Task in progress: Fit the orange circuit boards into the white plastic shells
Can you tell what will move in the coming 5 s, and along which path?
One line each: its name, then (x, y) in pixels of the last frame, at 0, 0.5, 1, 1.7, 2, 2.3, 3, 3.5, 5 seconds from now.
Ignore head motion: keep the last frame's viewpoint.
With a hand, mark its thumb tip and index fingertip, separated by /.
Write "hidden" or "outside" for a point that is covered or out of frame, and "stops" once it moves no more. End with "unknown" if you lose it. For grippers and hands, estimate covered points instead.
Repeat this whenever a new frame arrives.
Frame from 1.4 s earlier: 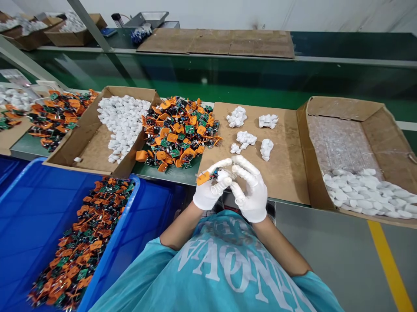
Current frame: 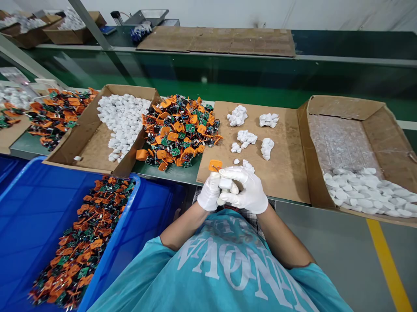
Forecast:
orange circuit board with wires: (215, 166) (207, 180) (209, 184) (216, 171) (224, 174) (216, 164) (207, 185) (212, 172) (219, 163)
white plastic shell: (225, 183) (226, 174) (225, 175) (229, 184) (232, 184) (225, 179) (225, 178) (227, 176) (234, 174)
left hand: (218, 170)/(231, 190) (227, 175)/(232, 173) (234, 176)/(235, 173) (223, 177)/(224, 195) (226, 181)/(227, 200) (218, 170)/(223, 190) (226, 179)/(232, 161) (230, 173)/(230, 189) (233, 170)/(238, 185)
right hand: (219, 190)/(219, 173) (229, 180)/(228, 168) (229, 182)/(225, 172) (225, 190)/(225, 179) (230, 183)/(235, 186) (220, 188)/(220, 171) (225, 186)/(226, 171) (225, 185)/(225, 167) (226, 179)/(224, 167)

